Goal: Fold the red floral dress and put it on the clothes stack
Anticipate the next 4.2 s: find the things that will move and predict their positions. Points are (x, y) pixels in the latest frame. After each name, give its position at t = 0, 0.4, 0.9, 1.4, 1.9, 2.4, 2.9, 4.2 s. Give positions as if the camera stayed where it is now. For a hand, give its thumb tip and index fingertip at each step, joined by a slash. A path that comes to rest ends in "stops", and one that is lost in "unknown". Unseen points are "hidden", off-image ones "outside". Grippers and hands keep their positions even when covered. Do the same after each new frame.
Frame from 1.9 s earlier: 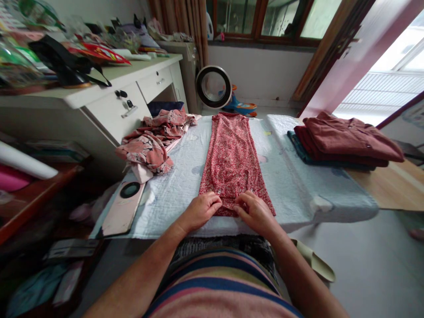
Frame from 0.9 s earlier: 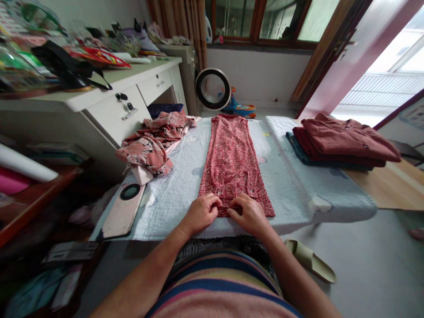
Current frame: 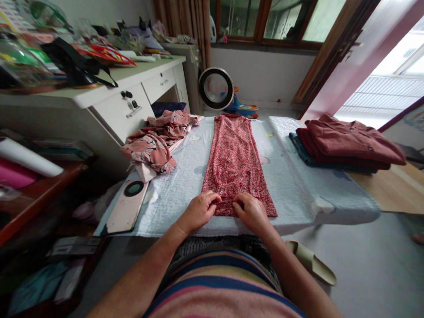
left hand: (214, 206)/(222, 205) (215, 204)/(221, 204) (220, 205)/(221, 206) (216, 204)/(221, 205) (218, 203)/(221, 204) (219, 203)/(222, 204) (212, 209)/(219, 211) (244, 193)/(247, 181)
right hand: (235, 203)/(234, 205) (238, 203)/(234, 204) (227, 205)/(234, 206) (235, 202)/(234, 204) (231, 202)/(234, 206) (232, 201)/(235, 204) (241, 207)/(235, 206) (250, 172)/(242, 173)

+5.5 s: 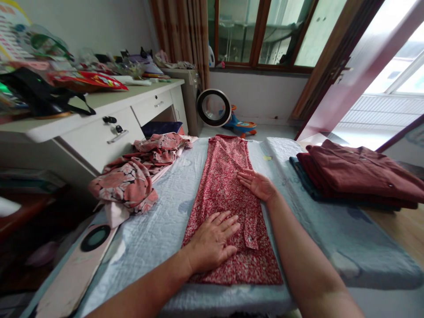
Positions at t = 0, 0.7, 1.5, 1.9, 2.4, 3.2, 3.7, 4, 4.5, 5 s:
left hand: (238, 252)/(243, 227) (251, 216)/(249, 203) (217, 189)/(215, 177) (207, 172)/(205, 168) (218, 173)/(216, 166) (223, 161)/(220, 156) (217, 158)/(218, 151) (226, 187)/(224, 174) (213, 181)/(212, 172) (226, 220)/(226, 200)
right hand: (252, 173)/(246, 172) (256, 169)/(246, 172) (237, 182)/(234, 176) stops

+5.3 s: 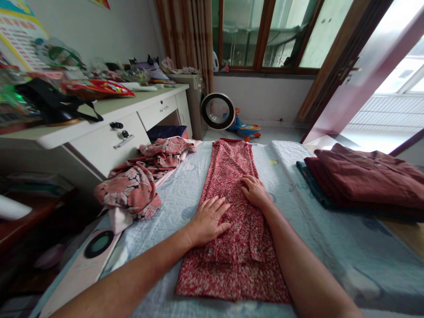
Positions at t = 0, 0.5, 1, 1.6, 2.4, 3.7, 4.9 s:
left hand: (231, 222)/(230, 205) (240, 195)/(237, 182) (239, 195)/(237, 182) (240, 197)/(237, 182) (237, 195)/(238, 182) (235, 194)/(236, 181) (231, 189)/(228, 178)
right hand: (242, 186)/(239, 180) (244, 186)/(240, 180) (234, 190)/(234, 179) (241, 186)/(245, 176) (230, 191)/(230, 178) (230, 193)/(230, 180) (233, 193)/(234, 181)

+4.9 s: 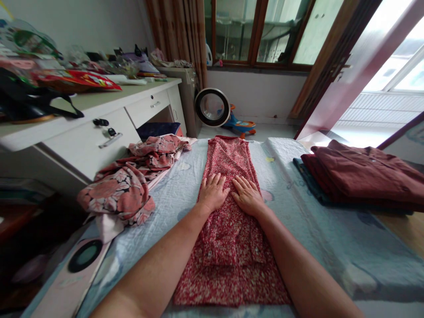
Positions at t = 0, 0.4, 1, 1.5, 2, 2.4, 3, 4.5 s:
left hand: (228, 188)/(225, 177) (225, 185)/(219, 175) (229, 188)/(229, 177) (229, 190)/(226, 177) (221, 182)/(213, 171) (235, 194)/(239, 181) (245, 214)/(236, 182) (246, 214)/(238, 186)
right hand: (231, 192)/(232, 179) (231, 193)/(232, 180) (231, 192)/(231, 180) (231, 192)/(231, 180) (232, 192)/(231, 180) (234, 193)/(232, 180) (234, 191)/(235, 178) (240, 188)/(235, 180)

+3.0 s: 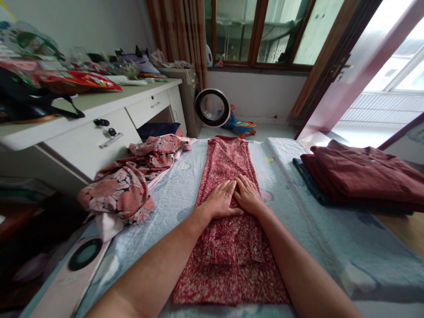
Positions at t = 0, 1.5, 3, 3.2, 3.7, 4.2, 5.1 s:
left hand: (244, 214)/(235, 182) (245, 214)/(238, 186) (244, 213)/(238, 184) (244, 213)/(238, 184) (235, 195)/(232, 180) (218, 182)/(216, 173) (229, 185)/(228, 174)

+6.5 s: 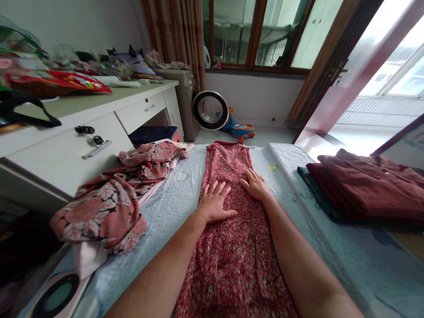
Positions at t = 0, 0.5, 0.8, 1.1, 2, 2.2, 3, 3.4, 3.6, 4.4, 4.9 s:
right hand: (240, 180)/(244, 170) (241, 178)/(238, 172) (237, 181)/(237, 173) (243, 178)/(245, 172) (244, 178)/(244, 173) (248, 175)/(246, 174) (230, 182)/(227, 173) (235, 180)/(235, 168) (236, 178)/(238, 168) (228, 184)/(223, 175) (228, 184)/(224, 175)

